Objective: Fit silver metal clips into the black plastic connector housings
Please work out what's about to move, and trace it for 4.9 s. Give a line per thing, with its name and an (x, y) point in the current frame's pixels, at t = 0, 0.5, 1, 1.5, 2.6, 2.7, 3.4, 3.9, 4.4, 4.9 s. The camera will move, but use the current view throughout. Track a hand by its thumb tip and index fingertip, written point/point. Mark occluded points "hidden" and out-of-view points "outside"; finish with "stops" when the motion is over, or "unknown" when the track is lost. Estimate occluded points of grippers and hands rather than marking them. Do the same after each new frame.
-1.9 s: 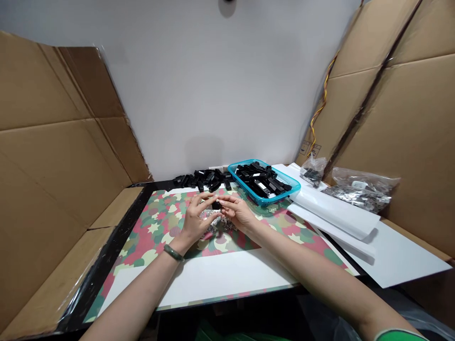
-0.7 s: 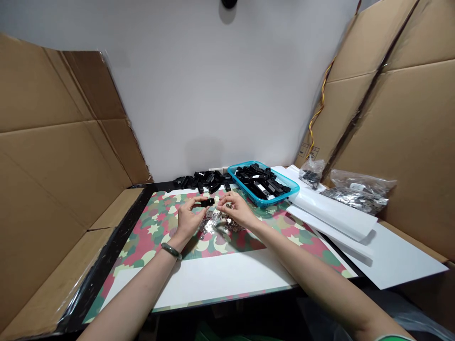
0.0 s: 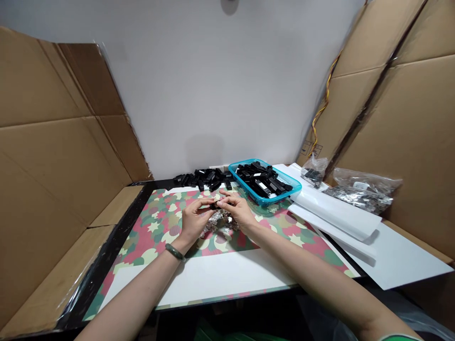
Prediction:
left hand: (215, 208)/(215, 202) (217, 208)/(215, 204) (218, 209)/(216, 206) (219, 211)/(215, 203) (218, 210)/(217, 198) (218, 211)/(217, 200) (215, 208)/(219, 202) (215, 207)/(217, 201) (216, 206)/(213, 192) (210, 203)/(211, 199)
right hand: (216, 202)/(219, 207) (213, 205)/(215, 208) (213, 206)/(215, 210) (220, 196)/(219, 203) (223, 194)/(223, 205) (222, 195)/(221, 204) (219, 212)/(212, 210) (217, 212)/(211, 209) (217, 203)/(217, 197) (217, 200)/(218, 201)

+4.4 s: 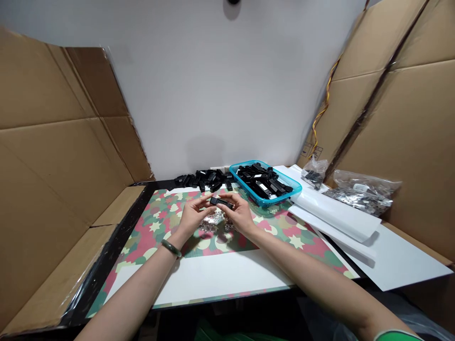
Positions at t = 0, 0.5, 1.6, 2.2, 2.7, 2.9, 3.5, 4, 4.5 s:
black plastic connector housing: (222, 204) (220, 207) (221, 207) (214, 203) stops
left hand: (217, 207)/(214, 193) (212, 204)/(213, 200) (209, 199)/(209, 200) (207, 199)/(203, 199) stops
right hand: (219, 204)/(219, 198) (219, 201)/(219, 201) (219, 200)/(218, 198) (222, 202)/(220, 202) (220, 201)/(220, 204) (220, 200)/(219, 204) (222, 198)/(222, 204) (220, 201)/(217, 205) (219, 203)/(218, 209)

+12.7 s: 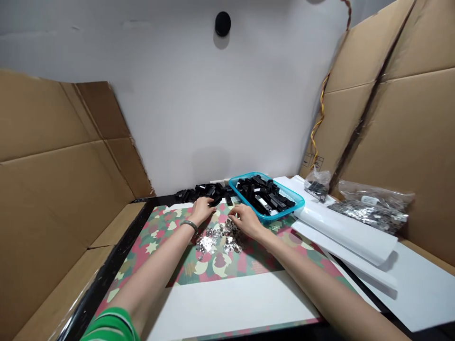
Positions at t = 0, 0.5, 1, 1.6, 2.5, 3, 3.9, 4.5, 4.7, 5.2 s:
black plastic connector housing: (214, 202) (211, 207) (209, 221) (211, 227) (209, 229) (204, 227) (202, 224) (209, 228) (208, 229) (213, 229)
small silver metal clip: hidden hidden hidden hidden hidden hidden (219, 231) (212, 222) (210, 227) hidden
left hand: (216, 208)/(216, 201) (206, 211)/(206, 208) (207, 227)/(204, 216) (209, 227)/(206, 227) (207, 225)/(205, 213) (206, 229)/(211, 217) (202, 227)/(205, 220) (209, 231)/(210, 224) (212, 232)/(212, 226) (211, 233)/(212, 228)
right hand: (231, 216)/(229, 220) (225, 217)/(223, 207) (212, 223)/(211, 224) (214, 223)/(211, 238) (212, 225)/(211, 234) (218, 219)/(211, 213) (218, 230)/(219, 233) (212, 223)/(214, 224) (210, 225)/(211, 226) (209, 231)/(211, 230)

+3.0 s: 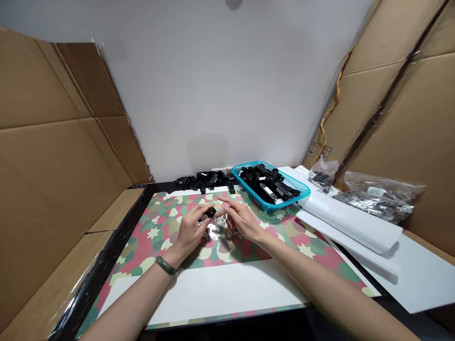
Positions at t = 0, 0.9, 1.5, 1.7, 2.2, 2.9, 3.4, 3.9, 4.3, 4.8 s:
black plastic connector housing: (208, 214) (206, 211) (213, 215) (213, 216) (217, 216) (222, 214) (223, 215) (222, 214) (222, 215) (221, 219)
small silver metal clip: hidden (222, 218) (217, 209) (215, 213) hidden hidden hidden hidden hidden hidden
left hand: (210, 215)/(215, 204) (206, 213)/(209, 207) (214, 218)/(215, 211) (216, 219)/(216, 212) (215, 220)/(217, 214) (216, 219)/(215, 209) (214, 216)/(215, 213) (216, 219)/(216, 210) (214, 217)/(214, 211) (216, 218)/(217, 212)
right hand: (223, 205)/(215, 200) (222, 217)/(223, 220) (217, 210)/(218, 211) (215, 212)/(216, 213) (214, 217)/(215, 217) (217, 210)/(215, 213) (217, 212)/(216, 215) (219, 207)/(216, 212) (222, 215)/(219, 208) (220, 221)/(212, 219)

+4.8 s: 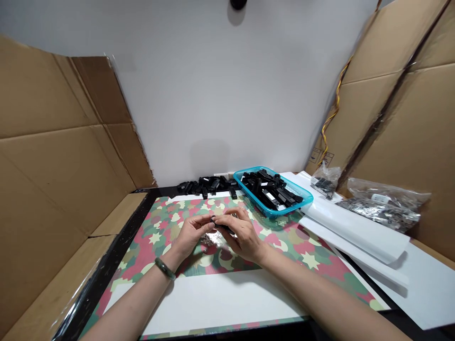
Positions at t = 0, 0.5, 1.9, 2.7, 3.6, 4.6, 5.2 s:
black plastic connector housing: (223, 224) (221, 224) (222, 224) (219, 225) (214, 218) (211, 222) (209, 219)
left hand: (218, 224)/(219, 218) (215, 224)/(218, 220) (215, 220)/(216, 219) (212, 217)/(212, 223) (205, 211)/(206, 211) (218, 225)/(217, 220) (209, 213)/(209, 207)
right hand: (221, 227)/(214, 225) (219, 227)/(212, 223) (218, 219)/(220, 215) (216, 221)/(219, 215) (220, 219)/(222, 212) (219, 224)/(220, 214) (218, 226)/(220, 225)

